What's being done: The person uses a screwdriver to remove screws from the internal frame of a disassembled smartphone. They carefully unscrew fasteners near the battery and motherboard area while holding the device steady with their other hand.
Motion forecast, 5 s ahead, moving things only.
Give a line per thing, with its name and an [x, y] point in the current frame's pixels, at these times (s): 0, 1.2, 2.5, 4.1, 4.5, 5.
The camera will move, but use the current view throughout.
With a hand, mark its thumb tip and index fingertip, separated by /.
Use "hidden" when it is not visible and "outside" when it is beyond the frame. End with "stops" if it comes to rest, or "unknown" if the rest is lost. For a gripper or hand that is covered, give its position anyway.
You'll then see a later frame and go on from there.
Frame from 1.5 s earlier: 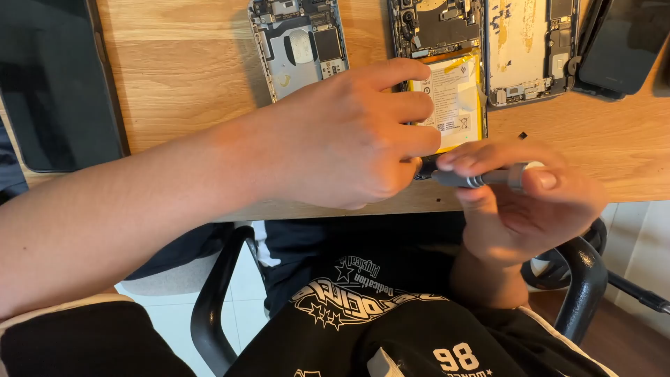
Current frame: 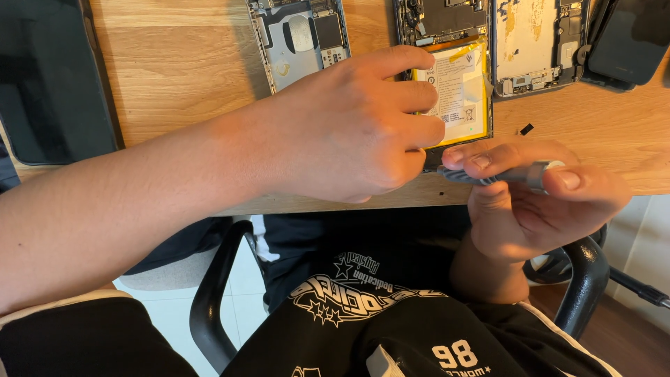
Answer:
gray metal precision screwdriver: [496, 177] [485, 186] [497, 174] [551, 177] [544, 170] [527, 174]
right hand: [489, 168]/[558, 180] [493, 204]/[529, 199] [485, 174]/[566, 174] [553, 184]/[602, 178] [523, 172]/[634, 177] [498, 183]/[551, 170]

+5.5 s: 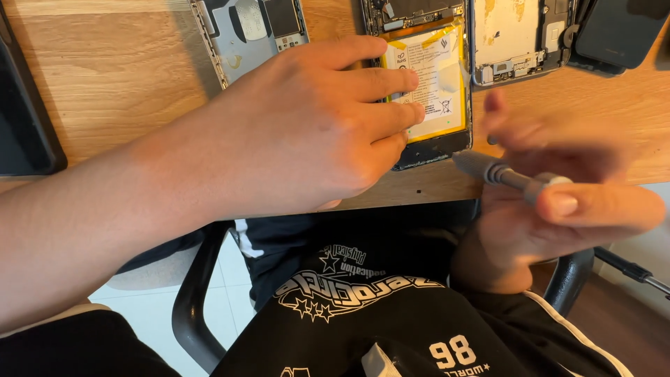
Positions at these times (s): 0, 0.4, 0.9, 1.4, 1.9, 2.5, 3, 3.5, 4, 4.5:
gray metal precision screwdriver: [505, 175] [518, 164] [530, 164] [524, 164] [532, 154] [537, 155] [521, 158] [522, 162] [526, 158] [516, 167]
left hand: [355, 147]/[379, 134] [369, 125]/[376, 136] [366, 131]/[376, 138] [391, 104]/[358, 141] [400, 104]/[362, 140] [407, 123]/[390, 134] [397, 116]/[366, 154] [397, 119]/[367, 156] [391, 112]/[363, 158] [389, 111]/[360, 158]
right hand: [509, 193]/[555, 201] [529, 178]/[581, 181] [539, 181]/[613, 185] [496, 165]/[603, 178] [515, 164]/[611, 168] [491, 172]/[619, 167] [512, 159]/[606, 162] [482, 164]/[594, 172] [503, 166]/[601, 170] [511, 164]/[596, 176]

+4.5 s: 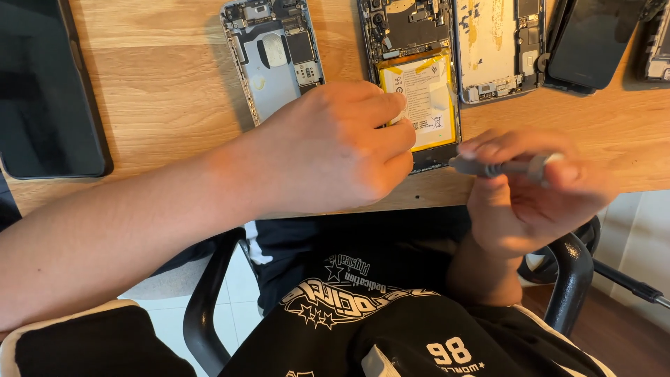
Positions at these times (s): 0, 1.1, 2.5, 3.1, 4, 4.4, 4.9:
gray metal precision screwdriver: [497, 168] [503, 161] [514, 162] [554, 149] [586, 133] outside outside
left hand: [389, 122]/[365, 162] [394, 118]/[367, 159] [408, 126]/[381, 157] [474, 155]/[449, 155] [474, 34]/[479, 25] [378, 34]/[401, 57] [354, 78]/[359, 88]
right hand: [494, 166]/[559, 172] [469, 170]/[562, 162] [505, 165]/[581, 163] [545, 157]/[652, 141] [586, 140]/outside [661, 95]/outside outside

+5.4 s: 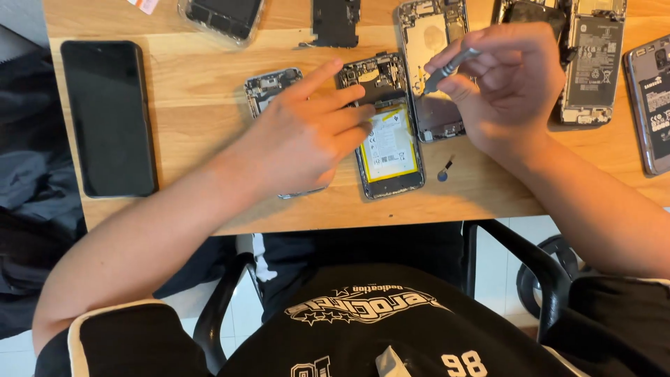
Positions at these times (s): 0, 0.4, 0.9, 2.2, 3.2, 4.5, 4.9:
gray metal precision screwdriver: [447, 70] [476, 52] [465, 55] [463, 89] [467, 171] [449, 179] [455, 168]
left hand: [334, 141]/[365, 129] [394, 133]/[398, 107] [404, 133]/[403, 128] [402, 133]/[402, 136] [371, 165]/[383, 169] stops
right hand: [440, 75]/[482, 49] [478, 60]/outside [463, 61]/[502, 1] [456, 93]/[510, 62] [466, 172]/[514, 169] [443, 193]/[479, 183] [461, 175]/[494, 168]

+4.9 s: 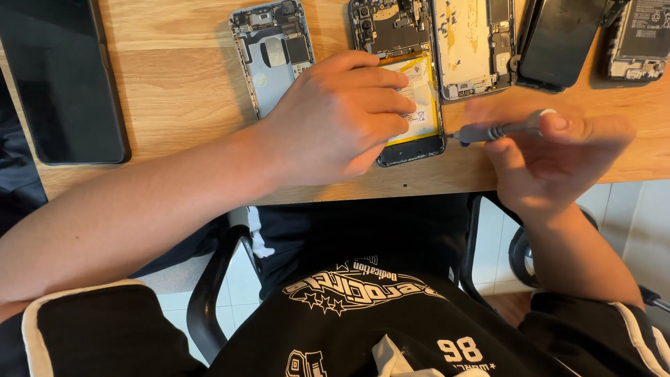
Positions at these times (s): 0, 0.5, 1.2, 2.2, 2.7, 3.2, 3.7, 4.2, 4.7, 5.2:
gray metal precision screwdriver: [498, 130] [504, 127] [505, 127] [502, 135] [538, 101] outside outside [489, 12] [486, 15] [484, 15]
left hand: [389, 126]/[400, 132] [388, 127]/[402, 129] [386, 126]/[401, 130] [388, 127]/[401, 129] [382, 128]/[400, 131] [379, 123]/[403, 128] [395, 114]/[410, 119] [441, 107]/[443, 91] [439, 99]/[437, 95] [436, 96]/[439, 90]
right hand: [503, 138]/[558, 128] [522, 127]/[566, 117] [511, 151]/[564, 122] [501, 142]/[554, 133] [511, 109]/[590, 60] outside [490, 23]/[502, 18] [494, 18]/[503, 14] [490, 15]/[483, 13] [487, 16]/[482, 15]

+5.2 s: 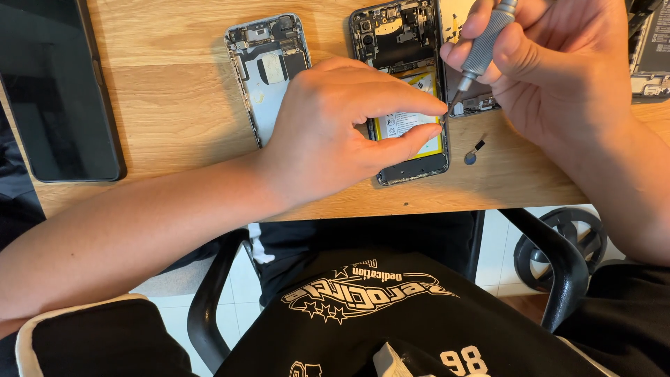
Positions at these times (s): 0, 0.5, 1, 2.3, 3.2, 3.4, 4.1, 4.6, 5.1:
gray metal precision screwdriver: [492, 34] [489, 31] [497, 28] outside outside outside outside outside outside
left hand: [439, 121]/[442, 116] [438, 116]/[433, 122] [432, 113]/[428, 122] [399, 152]/[386, 169] [367, 72]/[391, 32] [369, 68]/[394, 29] [368, 68]/[397, 28] [371, 67]/[400, 26] [370, 67]/[401, 24]
right hand: [495, 36]/[490, 34] [491, 36]/[485, 31] [501, 33]/[505, 20] outside outside outside outside outside outside

